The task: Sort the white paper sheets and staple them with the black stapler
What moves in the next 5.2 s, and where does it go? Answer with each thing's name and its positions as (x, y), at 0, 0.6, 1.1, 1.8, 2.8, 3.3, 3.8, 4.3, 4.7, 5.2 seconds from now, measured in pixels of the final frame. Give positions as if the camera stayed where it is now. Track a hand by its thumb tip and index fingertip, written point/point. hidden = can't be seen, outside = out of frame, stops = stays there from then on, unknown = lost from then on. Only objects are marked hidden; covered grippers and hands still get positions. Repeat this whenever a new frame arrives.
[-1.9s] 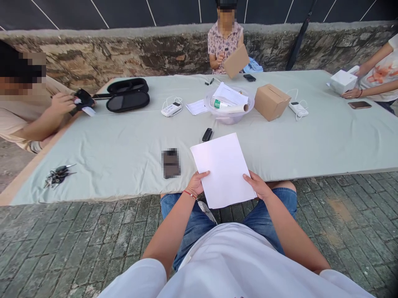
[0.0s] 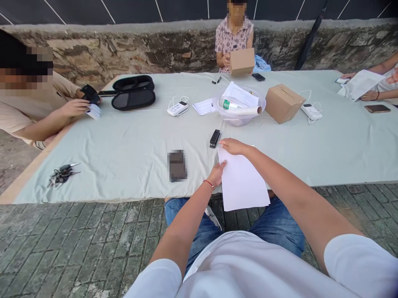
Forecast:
left hand: (228, 159)/(229, 161) (224, 159)/(226, 161) (229, 163)/(228, 161) (230, 162)/(228, 160) (232, 165)/(229, 161) (222, 152)/(223, 155) stops
right hand: (221, 146)/(217, 145) (247, 147)/(248, 148) (249, 152)/(246, 150) (254, 150)/(249, 149) (248, 146)/(248, 150) (246, 148)/(244, 151) (242, 146)/(236, 146) (221, 156)/(212, 155) (243, 150)/(241, 151) (245, 156)/(243, 156)

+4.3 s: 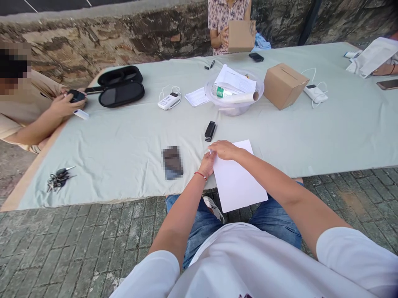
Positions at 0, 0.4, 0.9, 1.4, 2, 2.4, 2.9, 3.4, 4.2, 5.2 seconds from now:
left hand: (218, 149)/(218, 151) (216, 148)/(218, 152) (216, 148)/(216, 151) (209, 148)/(212, 152) (208, 149)/(212, 151) (211, 149)/(214, 151) stops
right hand: (217, 150)/(207, 150) (240, 143)/(238, 144) (242, 149)/(241, 149) (242, 144)/(242, 137) (247, 144)/(248, 145) (245, 142)/(244, 131) (242, 143)/(241, 145) (248, 145)/(247, 146) (247, 147)/(249, 150) (249, 146)/(251, 152)

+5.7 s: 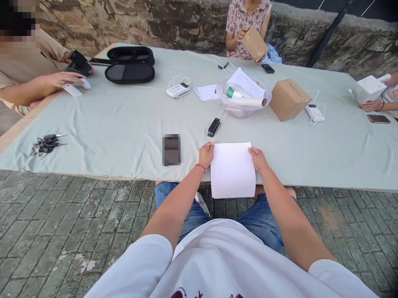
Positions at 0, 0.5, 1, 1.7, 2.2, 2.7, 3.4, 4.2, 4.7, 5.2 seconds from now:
stack of white paper sheets: (233, 171) (229, 169) (229, 167) (230, 167) (230, 167) (228, 171) (225, 171) (226, 169) (228, 166) (230, 167)
right hand: (248, 148)/(247, 153) (250, 146)/(253, 154) (248, 147)/(245, 150) (249, 148)/(248, 151) (250, 149)/(248, 151) (228, 139)/(220, 131) (215, 138)/(215, 142) (214, 137)/(216, 141) (244, 139)/(243, 140) (247, 139)/(246, 140)

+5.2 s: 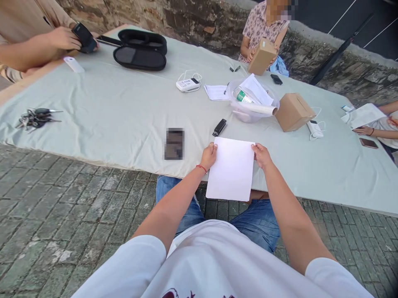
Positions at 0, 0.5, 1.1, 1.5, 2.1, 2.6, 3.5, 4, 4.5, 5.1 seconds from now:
right hand: (252, 145)/(250, 146) (249, 150)/(246, 150) (250, 150)/(246, 152) (253, 150)/(247, 153) (252, 151)/(251, 156) (251, 151)/(249, 153) stops

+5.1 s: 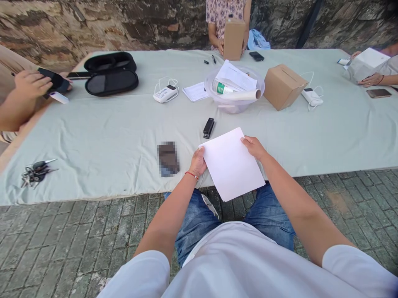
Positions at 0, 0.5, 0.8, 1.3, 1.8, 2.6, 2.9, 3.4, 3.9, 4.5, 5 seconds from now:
right hand: (240, 139)/(243, 145) (239, 143)/(240, 146) (239, 143)/(239, 146) (240, 144)/(239, 145) (242, 143)/(242, 146) (241, 142)/(240, 144) (242, 145)/(240, 147) (243, 152)/(243, 153) (246, 151)/(244, 152) stops

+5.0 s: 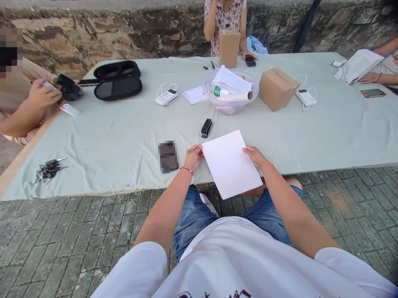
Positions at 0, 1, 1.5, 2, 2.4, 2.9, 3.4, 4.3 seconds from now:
stack of white paper sheets: (231, 164) (224, 167) stops
right hand: (242, 149)/(240, 151) (239, 150)/(240, 156) (239, 151)/(242, 157) (240, 150)/(241, 156) (237, 148)/(239, 152) (236, 142)/(237, 143) stops

